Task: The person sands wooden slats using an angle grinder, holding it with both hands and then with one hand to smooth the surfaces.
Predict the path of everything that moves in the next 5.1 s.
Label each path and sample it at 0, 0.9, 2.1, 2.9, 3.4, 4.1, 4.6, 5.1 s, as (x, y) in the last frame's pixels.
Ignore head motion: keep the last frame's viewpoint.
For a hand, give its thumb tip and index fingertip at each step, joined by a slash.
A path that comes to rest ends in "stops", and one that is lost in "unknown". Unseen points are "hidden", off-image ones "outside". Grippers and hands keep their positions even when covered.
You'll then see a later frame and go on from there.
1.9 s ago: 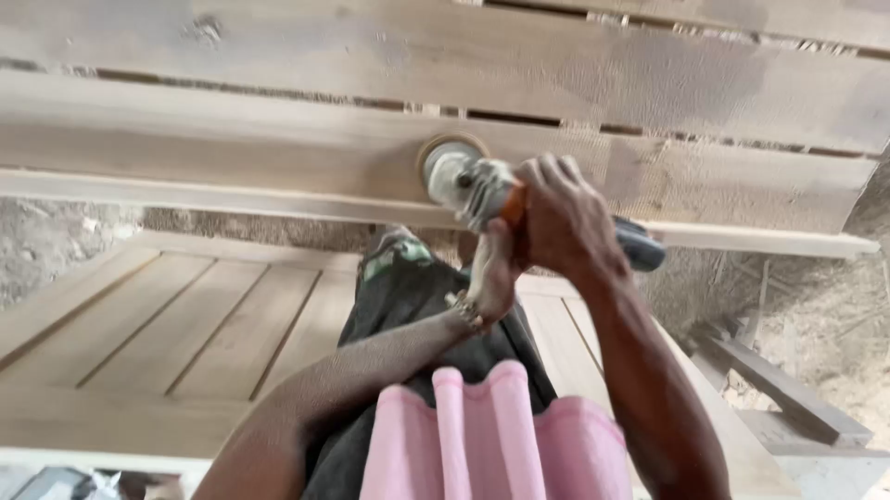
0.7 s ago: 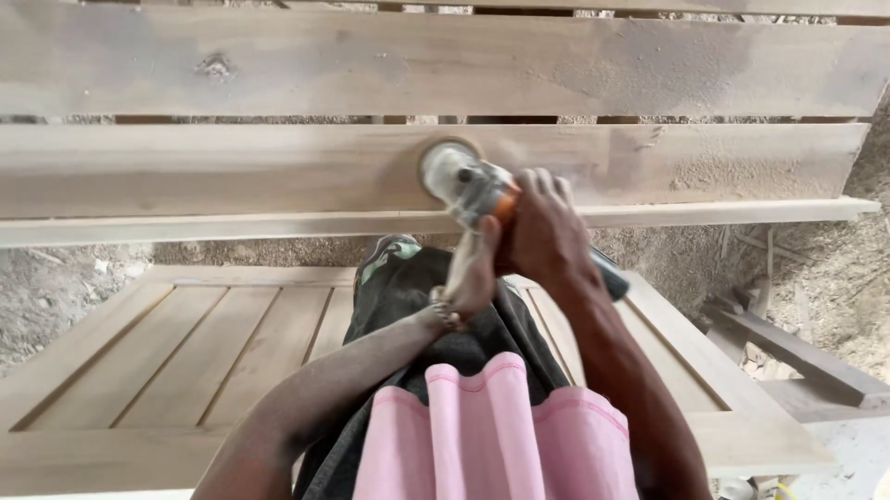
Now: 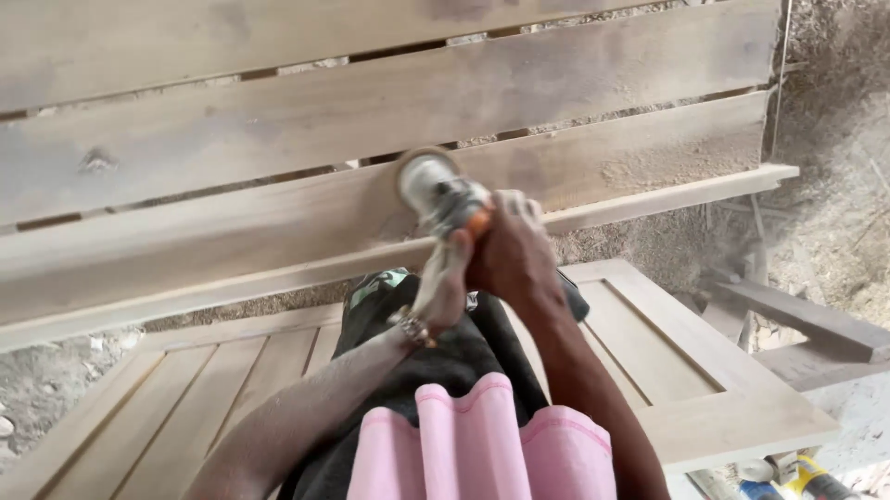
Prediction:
gray and orange angle grinder: (464, 212) (525, 210) (766, 160) (615, 199) (706, 173) (622, 167) (519, 186) (500, 203)
left hand: (456, 228)/(475, 209) (533, 225)/(538, 210) (762, 174)/(693, 186) (633, 209)/(612, 184) (718, 189)/(667, 211) (634, 186)/(607, 199) (520, 204)/(500, 198) (504, 225)/(499, 195)
right hand: (467, 252)/(495, 217) (519, 254)/(551, 202) (737, 184)/(781, 160) (605, 224)/(636, 180) (683, 201)/(715, 173) (620, 214)/(644, 172) (531, 226)/(535, 167) (515, 235)/(511, 175)

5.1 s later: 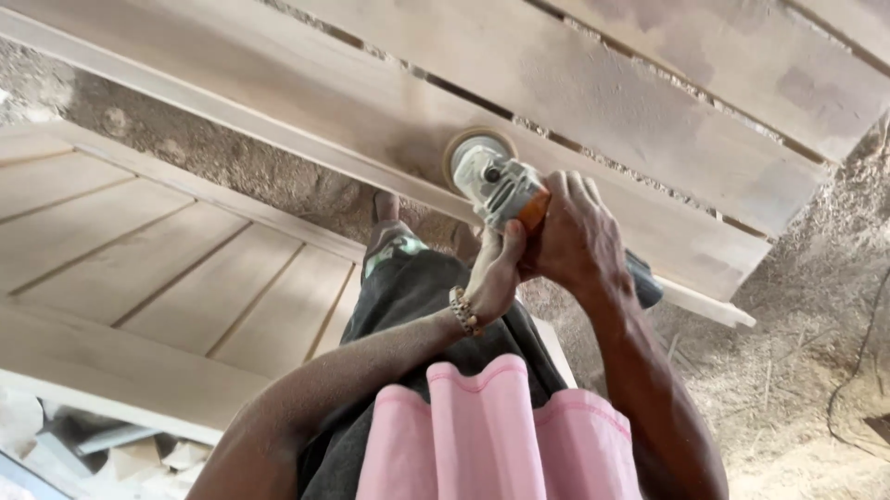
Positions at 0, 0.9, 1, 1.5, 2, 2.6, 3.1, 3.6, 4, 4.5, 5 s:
gray and orange angle grinder: (519, 200) (561, 220) (579, 221) (513, 200) (671, 275) (730, 301) (683, 275) (707, 293) (711, 289) (623, 245) (722, 268)
left hand: (512, 221)/(517, 196) (559, 239)/(565, 224) (579, 241)/(583, 225) (507, 223)/(518, 207) (668, 296)/(659, 280) (758, 325)/(728, 303) (691, 296)/(678, 272) (708, 306)/(695, 288) (717, 313)/(692, 294) (611, 269)/(619, 250) (731, 286)/(690, 289)
right hand: (515, 237)/(547, 180) (565, 263)/(597, 215) (569, 266)/(602, 218) (512, 251)/(552, 192) (662, 313)/(704, 269) (714, 335)/(755, 307) (667, 317)/(709, 276) (688, 326)/(730, 290) (689, 324)/(737, 292) (618, 295)/(657, 238) (687, 288)/(740, 281)

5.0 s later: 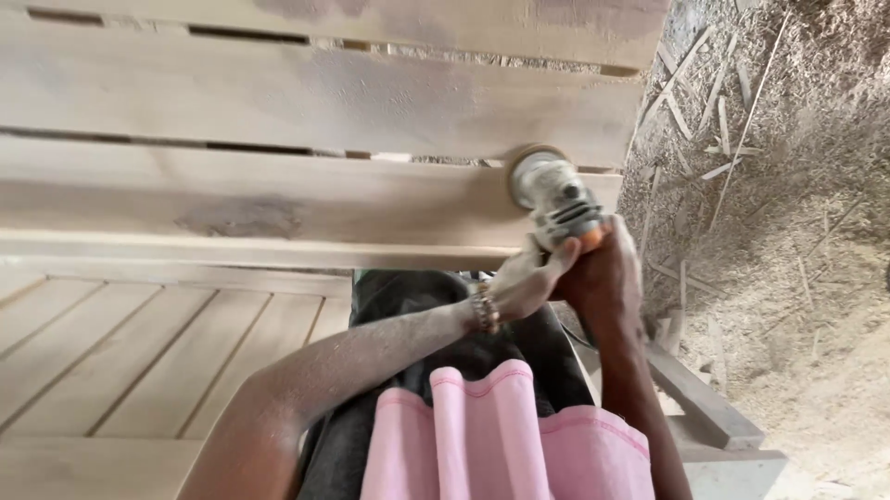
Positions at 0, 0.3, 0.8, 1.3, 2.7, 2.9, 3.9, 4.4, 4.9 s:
gray and orange angle grinder: (574, 224) (377, 185) (533, 154) (492, 148) (622, 172) (617, 182) (583, 183) (527, 178) (489, 166)
left hand: (577, 243)/(566, 250) (366, 201)/(393, 177) (533, 161)/(537, 157) (491, 165)/(507, 157) (625, 182)/(613, 187) (625, 195)/(616, 192) (581, 192)/(577, 201) (531, 190)/(522, 184) (478, 180)/(494, 173)
right hand: (542, 256)/(594, 232) (393, 216)/(418, 179) (500, 201)/(553, 168) (478, 195)/(519, 162) (586, 192)/(617, 176) (573, 216)/(620, 187) (548, 220)/(582, 191) (503, 203)/(547, 175) (518, 163)/(496, 182)

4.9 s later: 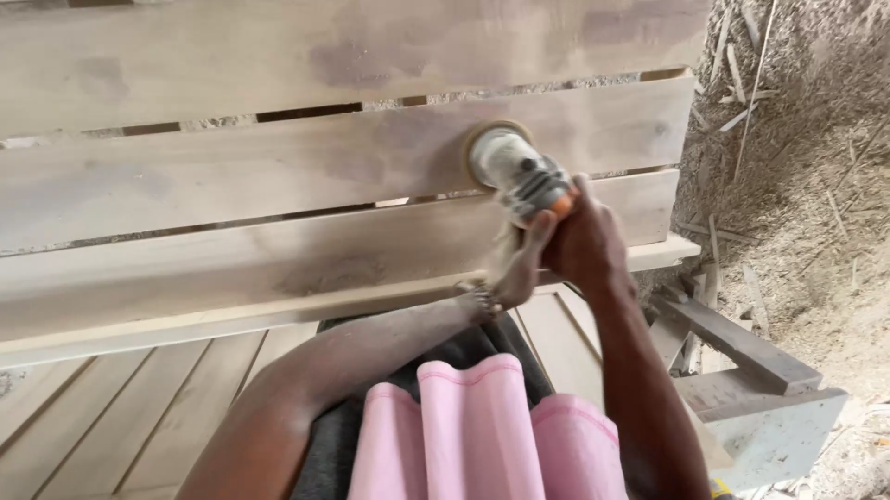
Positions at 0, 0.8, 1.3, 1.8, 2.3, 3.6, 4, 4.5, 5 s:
gray and orange angle grinder: (540, 196) (379, 222) (313, 233) (514, 219) (513, 214) (568, 181) (684, 177) (352, 232) (204, 249)
left hand: (540, 217)/(542, 200) (379, 240)/(405, 214) (299, 253)/(333, 227) (512, 233)/(511, 221) (514, 229)/(503, 220) (578, 196)/(571, 185) (683, 193)/(657, 199) (335, 250)/(363, 224) (161, 269)/(215, 233)
right hand: (567, 190)/(545, 207) (386, 245)/(419, 214) (314, 267)/(348, 229) (499, 250)/(536, 219) (486, 235)/(530, 219) (546, 219)/(592, 190) (633, 190)/(655, 177) (330, 265)/(378, 237) (183, 283)/(230, 255)

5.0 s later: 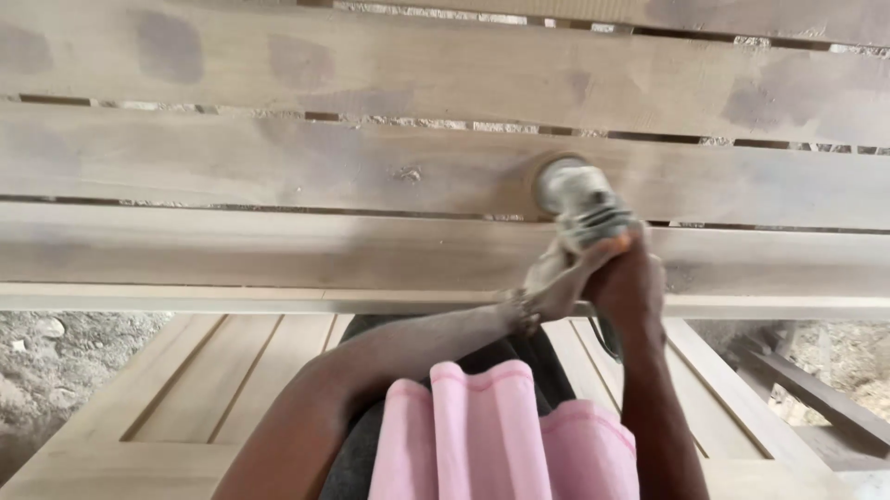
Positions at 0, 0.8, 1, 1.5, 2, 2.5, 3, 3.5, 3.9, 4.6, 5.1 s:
gray and orange angle grinder: (601, 226) (642, 225) (537, 205) (752, 226) (688, 222) (635, 233) (353, 212) (471, 217) (419, 213) (444, 214) (355, 201)
left hand: (602, 239)/(591, 214) (649, 243)/(612, 232) (552, 220)/(563, 202) (760, 239)/(714, 229) (698, 239)/(687, 222) (650, 247)/(623, 234) (340, 230)/(379, 212) (475, 232)/(473, 210) (412, 231)/(445, 214) (420, 230)/(444, 209) (334, 213)/(380, 199)
right hand: (566, 252)/(602, 235) (610, 251)/(652, 229) (547, 232)/(586, 206) (714, 249)/(769, 231) (689, 244)/(718, 221) (603, 260)/(647, 239) (335, 248)/(383, 213) (421, 238)/(464, 200) (406, 246)/(445, 223) (427, 237)/(464, 211) (347, 231)/(387, 203)

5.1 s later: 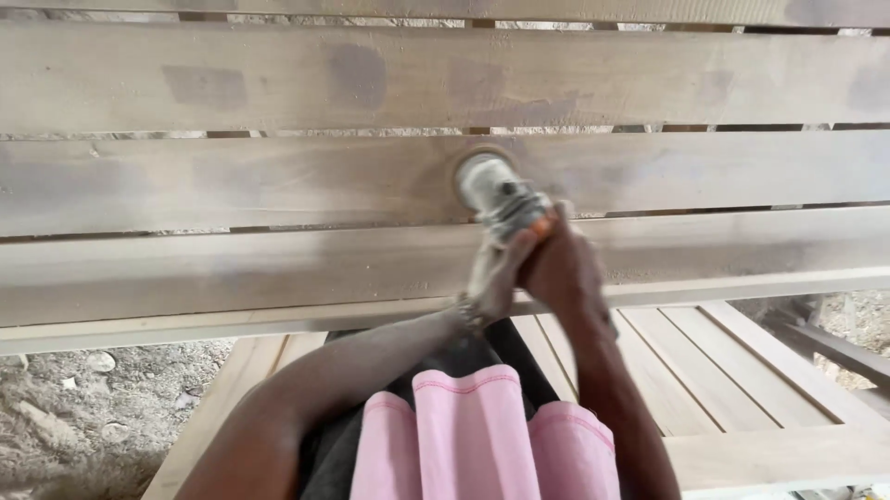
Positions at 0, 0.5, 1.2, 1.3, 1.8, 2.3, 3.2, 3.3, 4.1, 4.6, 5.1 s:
gray and orange angle grinder: (521, 218) (515, 205) (658, 201) (691, 212) (609, 212) (688, 219) (578, 231) (608, 233) (444, 225) (359, 227) (392, 237)
left hand: (527, 232)/(541, 214) (522, 217)/(539, 208) (679, 216)/(652, 211) (715, 220)/(669, 210) (626, 255)/(621, 224) (710, 233)/(662, 225) (587, 247)/(568, 234) (620, 250)/(596, 241) (460, 309)/(454, 236) (334, 235)/(376, 223) (378, 254)/(410, 236)
right hand: (510, 247)/(545, 217) (494, 241)/(539, 212) (627, 249)/(679, 216) (656, 252)/(707, 213) (610, 244)/(635, 217) (654, 243)/(697, 223) (548, 267)/(599, 240) (573, 262)/(626, 239) (421, 255)/(465, 226) (334, 249)/(375, 228) (378, 263)/(420, 237)

